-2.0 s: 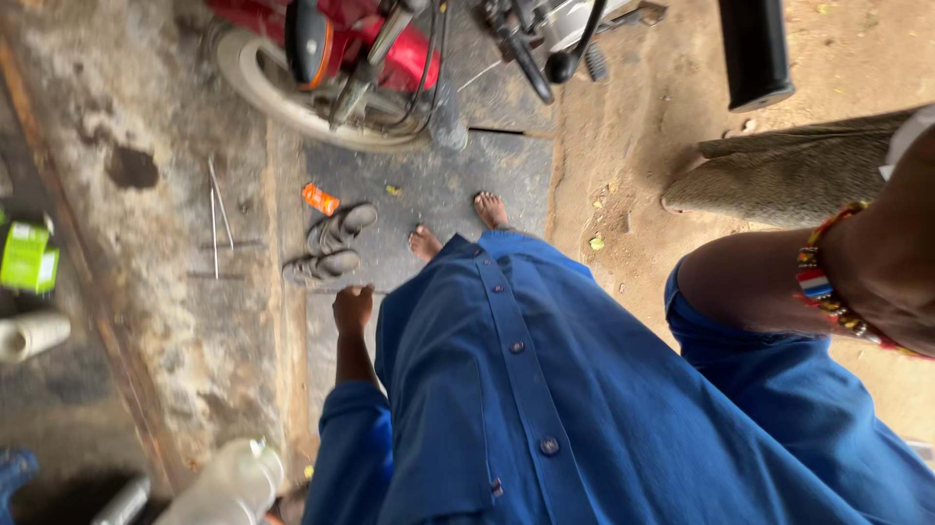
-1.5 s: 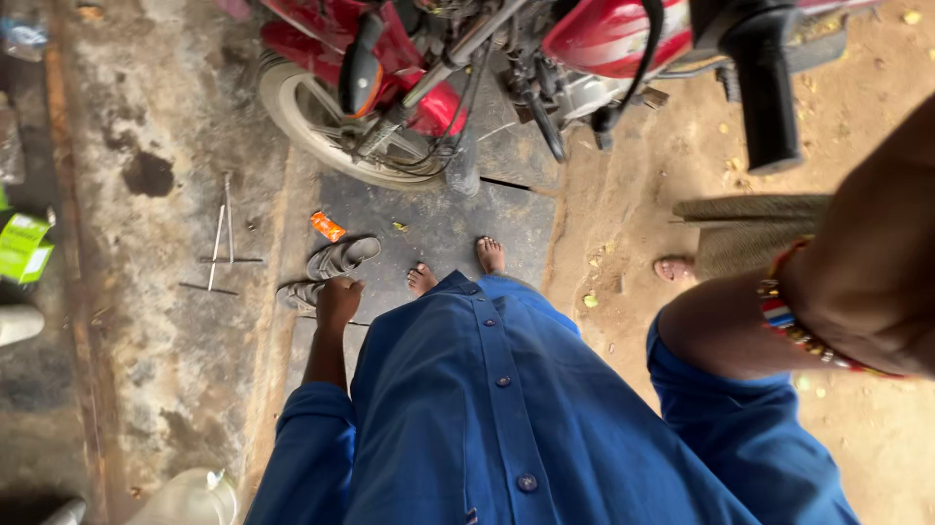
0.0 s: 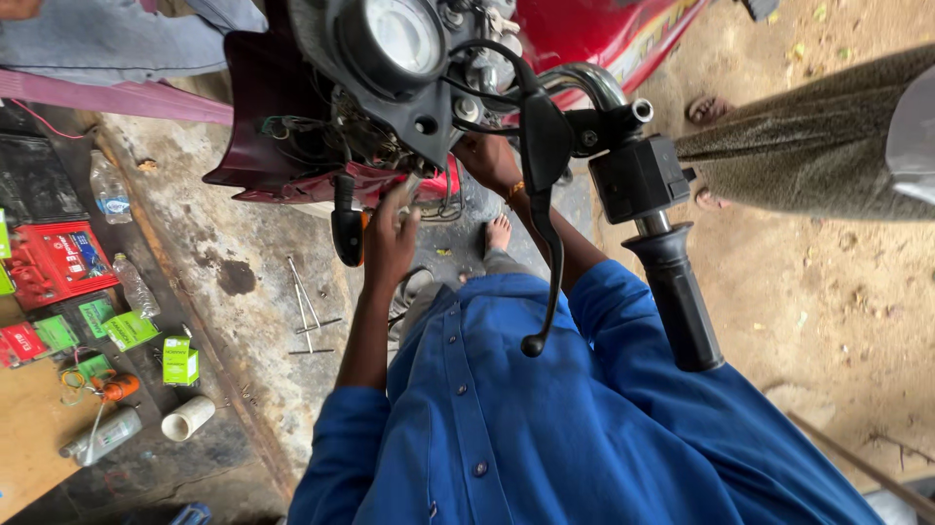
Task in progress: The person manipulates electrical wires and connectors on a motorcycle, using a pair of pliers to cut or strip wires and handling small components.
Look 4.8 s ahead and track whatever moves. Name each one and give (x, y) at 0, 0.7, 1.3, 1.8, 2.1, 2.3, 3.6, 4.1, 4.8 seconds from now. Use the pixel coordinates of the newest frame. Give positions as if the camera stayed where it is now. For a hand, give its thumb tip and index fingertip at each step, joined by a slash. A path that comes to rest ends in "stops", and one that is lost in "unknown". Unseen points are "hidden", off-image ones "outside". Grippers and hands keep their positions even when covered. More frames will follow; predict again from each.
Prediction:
motorcycle wiring bundle with connectors: (373, 139) (404, 129) (408, 135) (429, 129) (433, 134) (430, 136) (432, 139) (410, 145) (398, 153)
left hand: (416, 214)/(405, 196) (432, 148)/(419, 127) (459, 161)/(444, 137) (475, 156)/(461, 139) (475, 158)/(462, 149) (472, 161)/(461, 162) (455, 152)/(455, 141) (437, 158)/(433, 155) (426, 183)/(436, 179)
right hand: (455, 148)/(463, 149) (484, 168)/(485, 160) (486, 170)/(496, 153) (494, 162)/(496, 153) (494, 161)/(492, 149) (500, 168)/(491, 154) (512, 153)/(520, 139) (489, 183)/(495, 176) (457, 180)/(452, 163)

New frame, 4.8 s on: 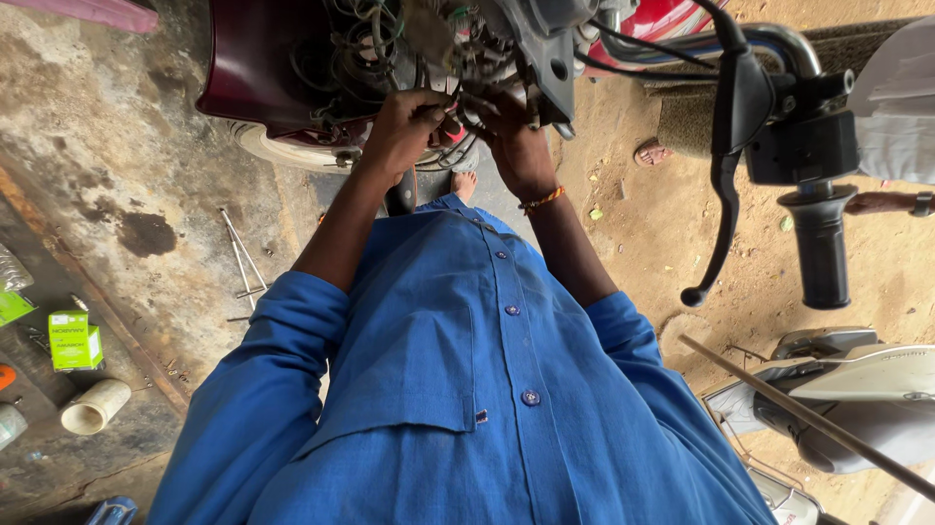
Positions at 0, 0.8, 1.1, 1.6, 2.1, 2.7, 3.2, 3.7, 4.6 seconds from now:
motorcycle wiring bundle with connectors: (450, 66) (463, 69) (463, 73) (459, 72) (457, 67) (454, 71) (457, 56) (453, 53) (470, 65)
left hand: (444, 113)/(453, 109) (454, 125)/(461, 112) (448, 119)/(456, 105) (449, 123)/(453, 117) (460, 150)/(462, 142) (451, 154)/(450, 137) (463, 93)/(427, 75) (475, 48)/outside (468, 74)/(433, 45)
right hand: (486, 109)/(476, 89) (479, 88)/(468, 102) (480, 94)/(478, 120) (478, 104)/(471, 123) (479, 118)/(465, 108) (499, 102)/(479, 104) (502, 105)/(483, 111) (492, 117)/(484, 128) (478, 126)/(476, 135)

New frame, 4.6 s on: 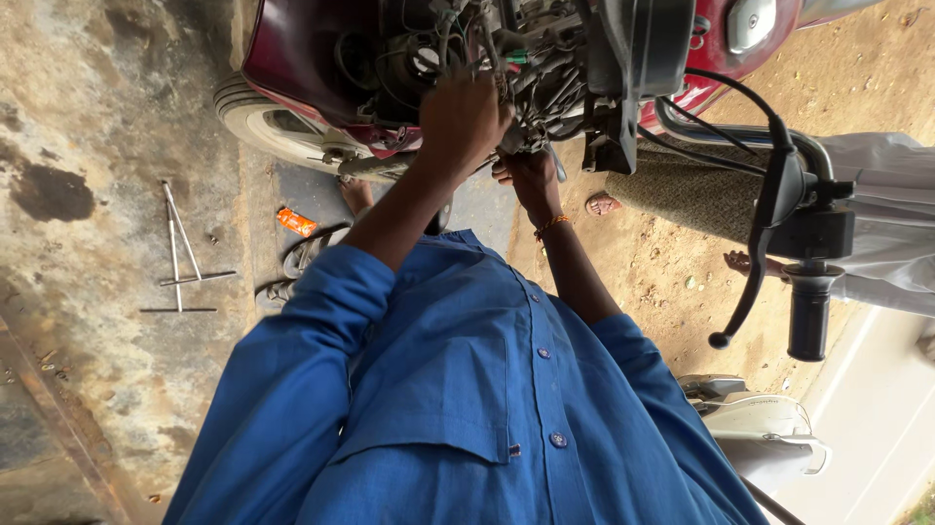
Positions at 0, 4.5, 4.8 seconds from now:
motorcycle wiring bundle with connectors: (511, 95) (584, 154) (574, 157)
left hand: (512, 104)/(485, 70) (608, 125)/(590, 115) (610, 106)/(600, 105)
right hand: (503, 151)/(498, 159) (679, 216)/(697, 197) (572, 180)/(609, 137)

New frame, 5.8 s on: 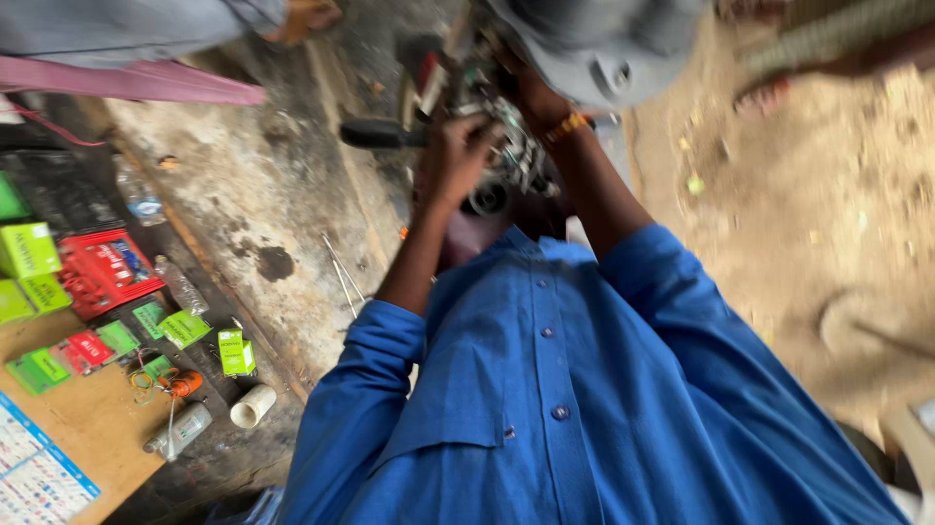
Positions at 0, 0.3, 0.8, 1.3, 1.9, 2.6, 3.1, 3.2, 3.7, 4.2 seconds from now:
motorcycle wiring bundle with connectors: (497, 131) (501, 127) (501, 134) (508, 138) (501, 139) (502, 140) (497, 136) (491, 127) (510, 134) (511, 146)
left hand: (503, 127)/(503, 127) (503, 114)/(489, 109) (498, 109)/(478, 101) (497, 90)/(492, 81) (478, 75)/(476, 82) (499, 81)/(484, 66) (472, 47)/(463, 47) (463, 53)/(466, 54) (547, 153)/(557, 164) (503, 184)/(519, 182)
right hand: (509, 58)/(500, 46) (517, 56)/(506, 52) (523, 78)/(511, 69) (523, 93)/(513, 104) (527, 89)/(516, 101) (516, 105)/(512, 108) (528, 110)/(518, 111) (532, 113)/(521, 110) (540, 95)/(521, 96) (522, 138)/(508, 144)

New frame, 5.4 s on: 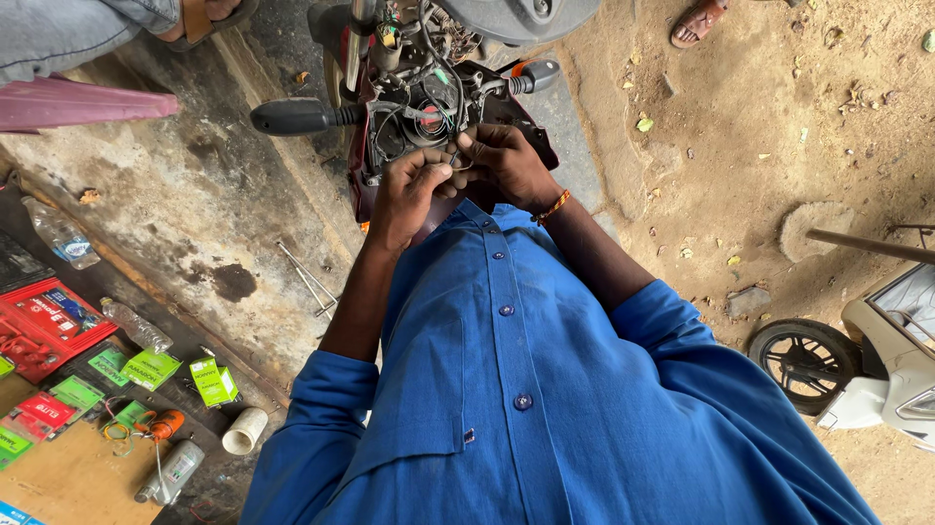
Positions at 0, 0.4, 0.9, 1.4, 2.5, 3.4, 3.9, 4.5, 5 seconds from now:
motorcycle wiring bundle with connectors: (446, 117) (443, 112) (445, 109) (455, 97) (464, 102) (450, 92) (449, 107) (442, 100) (440, 100)
left hand: (445, 165)/(457, 167) (450, 166)/(458, 162) (441, 153)/(435, 144) (458, 127)/(457, 115) (470, 133)/(459, 127) (423, 99)/(414, 93) (429, 114)/(428, 117) (437, 131)/(432, 123) (443, 59)/(437, 50)
right hand: (463, 137)/(453, 151) (477, 142)/(462, 148) (472, 144)/(467, 145) (481, 135)/(478, 145) (497, 142)/(495, 158) (557, 141)/(556, 157) (497, 132)/(488, 141) (443, 135)/(449, 128) (469, 149)/(470, 146)

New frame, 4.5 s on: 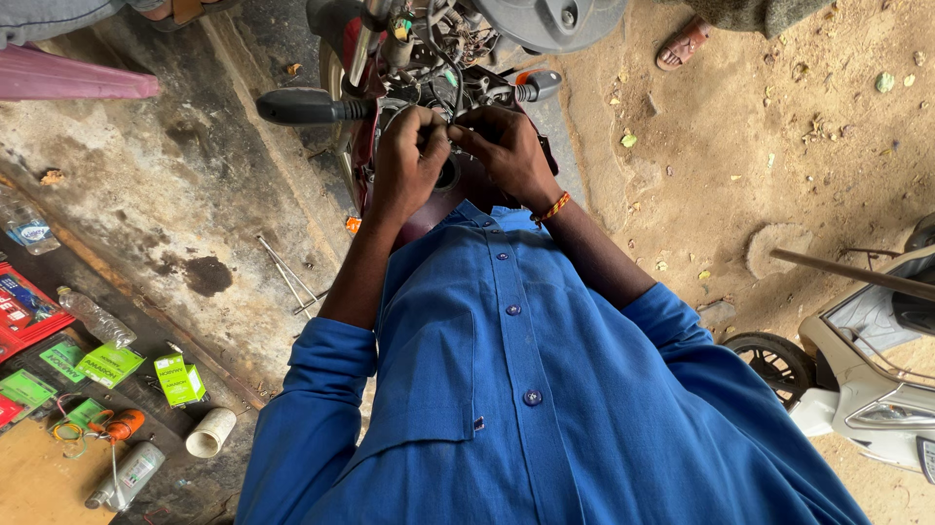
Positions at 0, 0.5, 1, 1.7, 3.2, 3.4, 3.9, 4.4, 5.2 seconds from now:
motorcycle wiring bundle with connectors: (450, 99) (447, 99) (454, 92) (449, 105) hidden hidden (390, 143) (400, 83) (418, 54)
motorcycle handlebar and gauge assembly: (548, 12) (548, 12) (548, 12) (548, 12) outside outside outside outside outside
left hand: (444, 129)/(438, 121) (453, 59)/(445, 50) (451, 19)/(460, 30) (442, 60)/(414, 75) outside outside outside outside outside
right hand: (451, 133)/(455, 128) (475, 149)/(475, 147) (469, 164)/(478, 160) (473, 172)/(475, 159) (443, 158)/(440, 133) (442, 156)/(432, 129) (451, 136)/(446, 110) (451, 135)/(458, 128) (446, 69)/(460, 32)

